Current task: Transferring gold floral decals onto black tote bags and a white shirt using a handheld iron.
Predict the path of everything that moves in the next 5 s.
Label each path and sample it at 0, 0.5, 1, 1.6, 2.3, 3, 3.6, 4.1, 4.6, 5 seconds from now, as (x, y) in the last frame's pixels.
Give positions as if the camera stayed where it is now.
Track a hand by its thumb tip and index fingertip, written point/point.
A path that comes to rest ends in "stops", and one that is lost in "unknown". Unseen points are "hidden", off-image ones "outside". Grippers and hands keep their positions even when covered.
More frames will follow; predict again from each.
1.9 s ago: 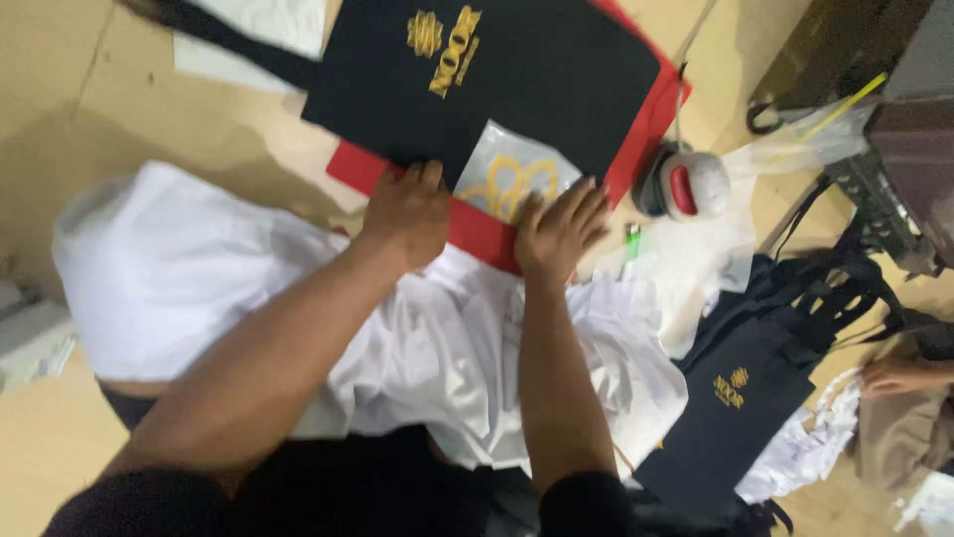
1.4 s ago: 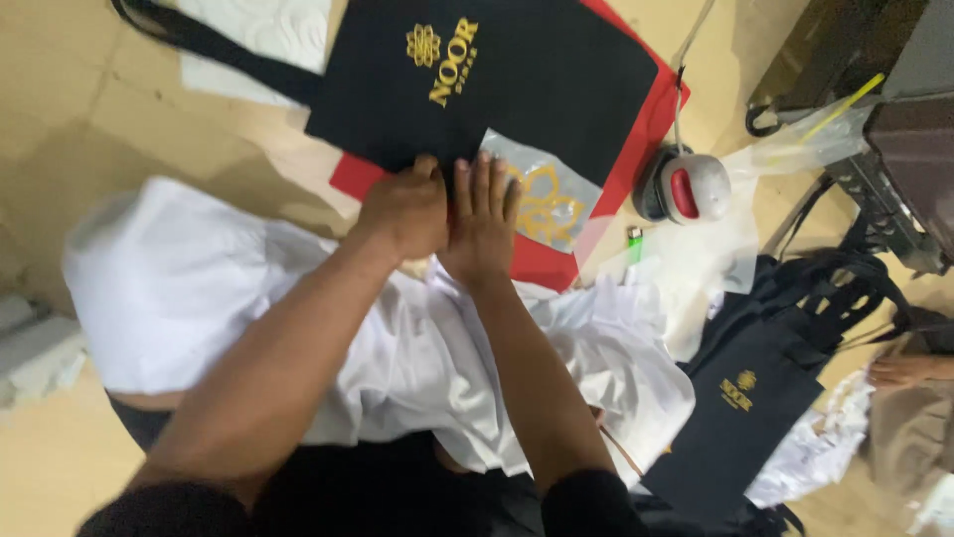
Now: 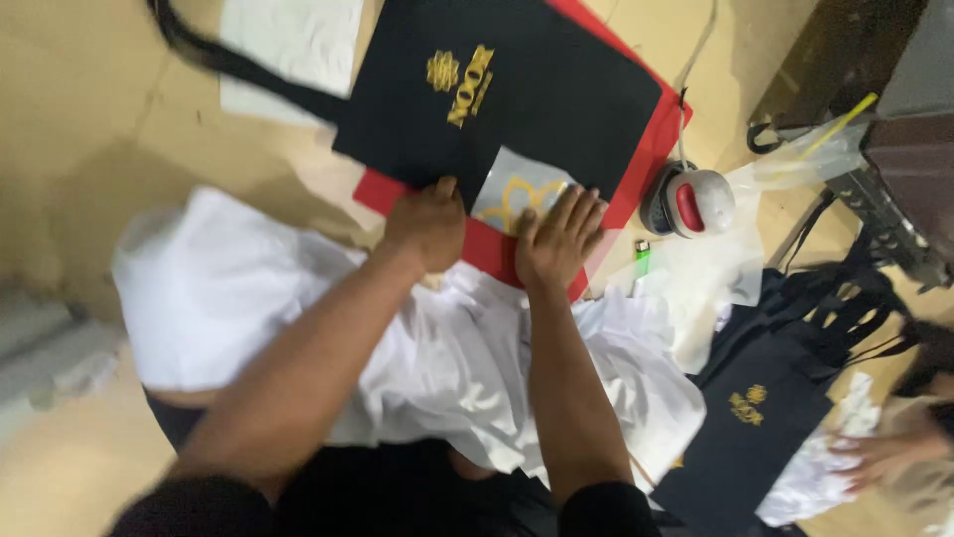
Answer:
translucent decal transfer sheet: (532, 197) (546, 208) (553, 202) (547, 209) (549, 211) (528, 204) (523, 204) (507, 208) (513, 239) (567, 284)
right hand: (533, 217)/(579, 192) (486, 224)/(490, 217) (532, 221)/(531, 224) (491, 215)/(535, 176) (471, 231)/(505, 184) (582, 194)/(588, 177) (571, 200)/(570, 195) (535, 193)/(529, 181) (548, 247)/(545, 242) (602, 305)/(597, 298)

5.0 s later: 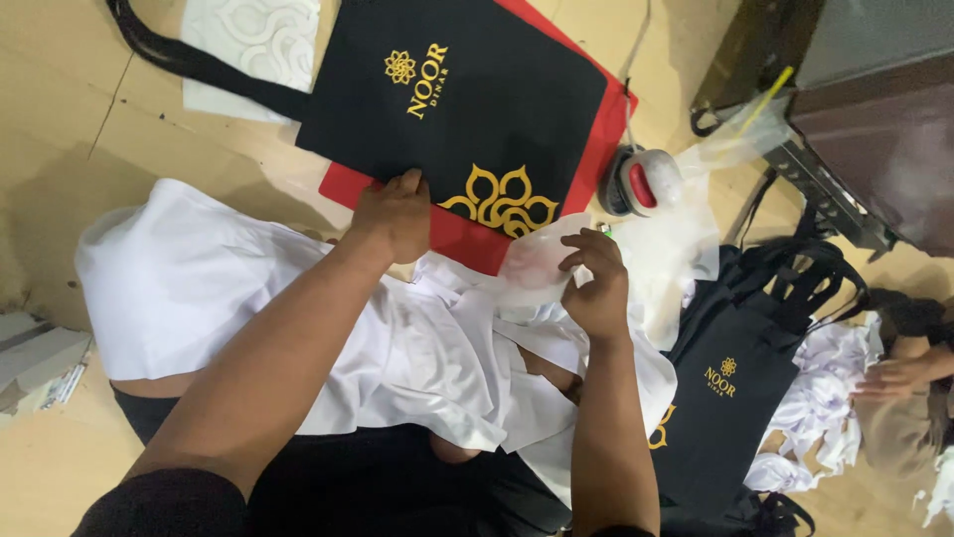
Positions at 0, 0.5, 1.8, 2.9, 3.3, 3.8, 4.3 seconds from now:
translucent decal transfer sheet: (540, 263) (704, 330) (516, 193) (517, 194) (500, 196) stops
white and red handheld iron: (642, 182) (642, 182) (642, 182) (645, 179) (537, 163) (521, 158) (519, 158)
left hand: (415, 224)/(418, 179) (453, 277)/(457, 250) (467, 183)/(463, 180) (462, 189)/(447, 194) (458, 187)/(446, 193) (445, 190)/(443, 190) (444, 192)/(440, 197)
right hand: (573, 277)/(567, 269) (744, 338)/(752, 337) (542, 216)/(538, 221) (662, 157)/(679, 169) (547, 135)/(560, 156) (518, 133)/(537, 155) (517, 132)/(536, 152)

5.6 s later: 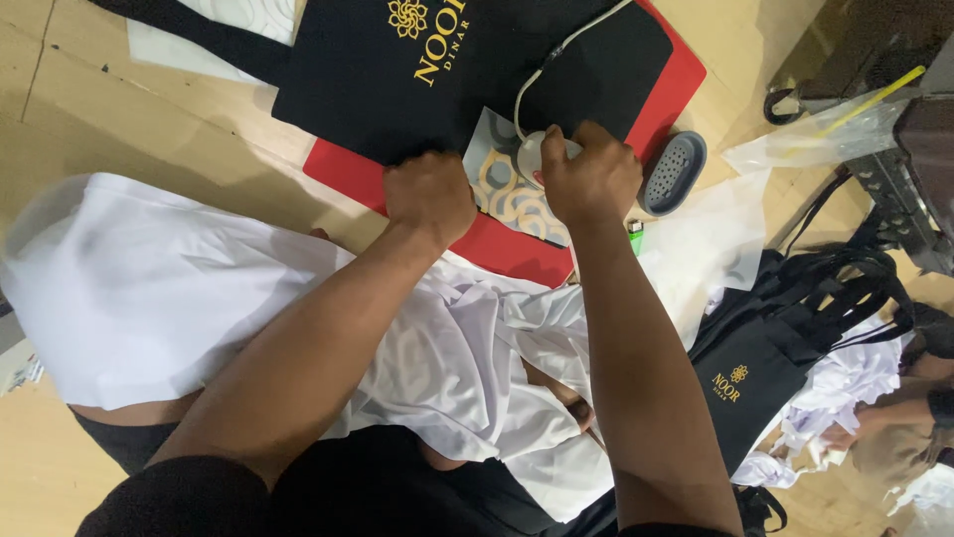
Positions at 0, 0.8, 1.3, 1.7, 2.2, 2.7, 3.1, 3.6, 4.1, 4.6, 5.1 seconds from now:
white and red handheld iron: (546, 158) (544, 158) (542, 153) (468, 145) (474, 148) (478, 149) (489, 154) (502, 184) (498, 175) (504, 188) (570, 203)
left hand: (452, 189)/(448, 191) (451, 194)/(447, 189) (441, 187)/(445, 189) (444, 180)/(449, 186) (432, 184)/(434, 184) (429, 183)/(431, 188) (436, 185)/(433, 187) (427, 174)/(432, 178) (451, 168)/(442, 152) (443, 185)/(441, 151) (462, 182)/(448, 150)
right hand: (553, 131)/(570, 158) (551, 133)/(570, 161) (578, 121)/(576, 144) (478, 116)/(492, 132) (483, 119)/(506, 143) (486, 120)/(509, 150) (503, 122)/(526, 152) (516, 165)/(529, 195) (510, 160)/(525, 190) (511, 169)/(526, 190) (589, 180)/(590, 218)

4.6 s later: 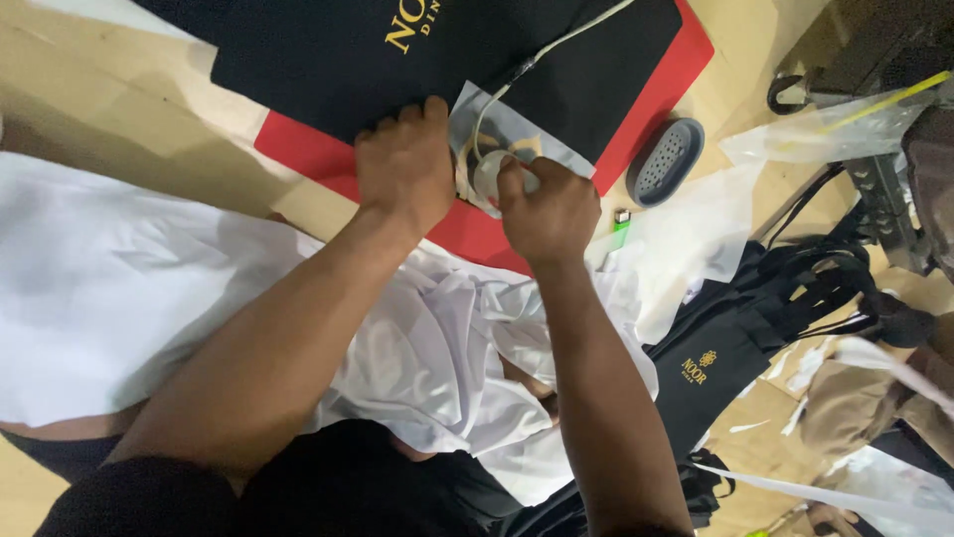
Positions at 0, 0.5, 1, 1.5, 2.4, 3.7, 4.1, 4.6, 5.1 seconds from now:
white and red handheld iron: (501, 178) (569, 197) (564, 187) (564, 188) (539, 214) (537, 211) (535, 210) (504, 195) (493, 182)
left hand: (430, 163)/(429, 124) (451, 161)/(438, 124) (440, 159)/(431, 120) (438, 170)/(460, 105) (437, 175)/(459, 105) (410, 168)/(407, 142) (409, 166)/(408, 140) (411, 164)/(413, 154) (434, 156)/(424, 147)
right hand: (510, 158)/(523, 179) (592, 173)/(587, 211) (588, 169)/(586, 204) (588, 167)/(582, 203) (557, 198)/(566, 223) (555, 197)/(563, 221) (554, 196)/(563, 221) (527, 178)/(533, 200) (509, 167)/(521, 191)

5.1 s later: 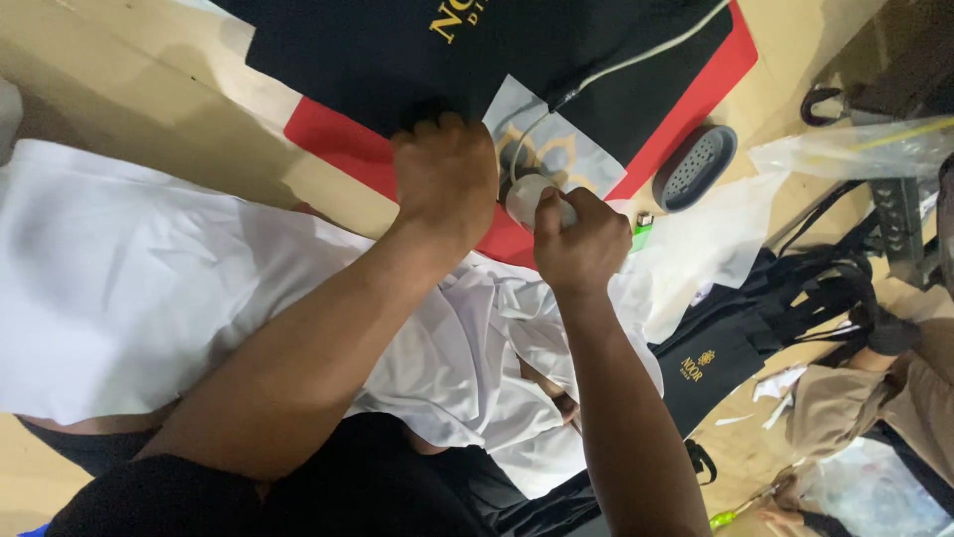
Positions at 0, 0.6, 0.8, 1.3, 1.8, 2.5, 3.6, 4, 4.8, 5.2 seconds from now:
white and red handheld iron: (532, 201) (534, 201) (534, 203) (535, 205) (534, 205) (536, 206) (476, 182) (467, 168) (466, 173) (546, 213)
left hand: (473, 167)/(464, 158) (464, 161)/(466, 153) (461, 162)/(462, 148) (452, 175)/(453, 168) (449, 153)/(435, 147) (448, 151)/(430, 142) (430, 102)/(415, 98) (432, 96)/(422, 93) (428, 105)/(421, 77) (456, 145)/(460, 127)
right hand: (552, 189)/(559, 213) (554, 191)/(563, 213) (556, 191)/(564, 215) (556, 191)/(565, 221) (555, 189)/(566, 221) (556, 189)/(567, 221) (496, 165)/(511, 200) (475, 145)/(485, 176) (481, 153)/(494, 184) (581, 189)/(562, 215)

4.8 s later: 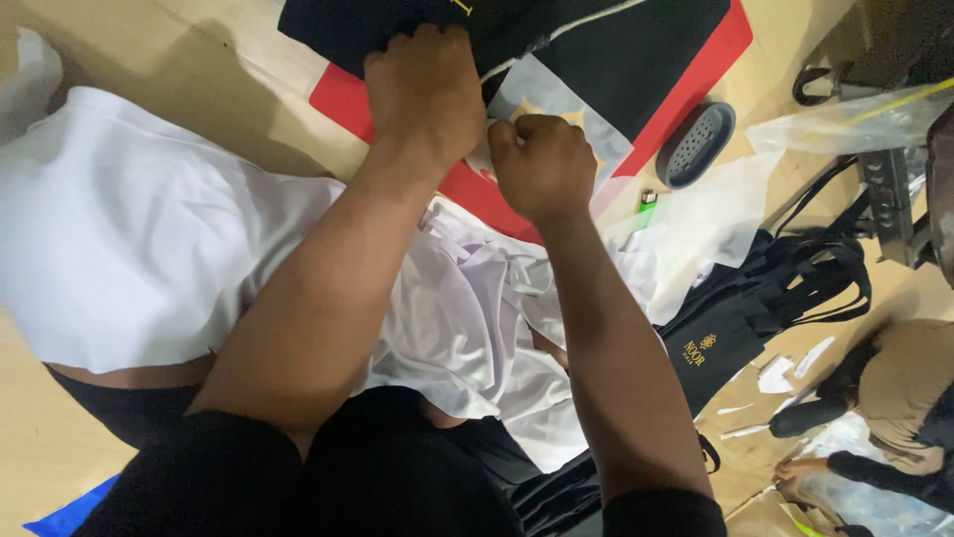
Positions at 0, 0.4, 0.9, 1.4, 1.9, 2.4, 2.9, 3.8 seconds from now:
translucent decal transfer sheet: (559, 110) (559, 110) (559, 110) (559, 110) (559, 110) (559, 110) (559, 110) (613, 195)
white and red handheld iron: (492, 149) (570, 184) (559, 176) (561, 176) (563, 145) (560, 131) (583, 126) (704, 165)
left hand: (456, 85)/(450, 58) (481, 124)/(485, 108) (506, 118)/(522, 66) (506, 103)/(496, 79) (484, 117)/(484, 100) (483, 121)/(480, 99) (493, 117)/(481, 120) (566, 258)/(576, 250)
right hand: (507, 129)/(517, 161) (604, 160)/(585, 186) (580, 167)/(585, 191) (590, 165)/(590, 186) (587, 128)/(585, 153) (580, 117)/(581, 147) (615, 106)/(602, 133) (762, 153)/(738, 173)

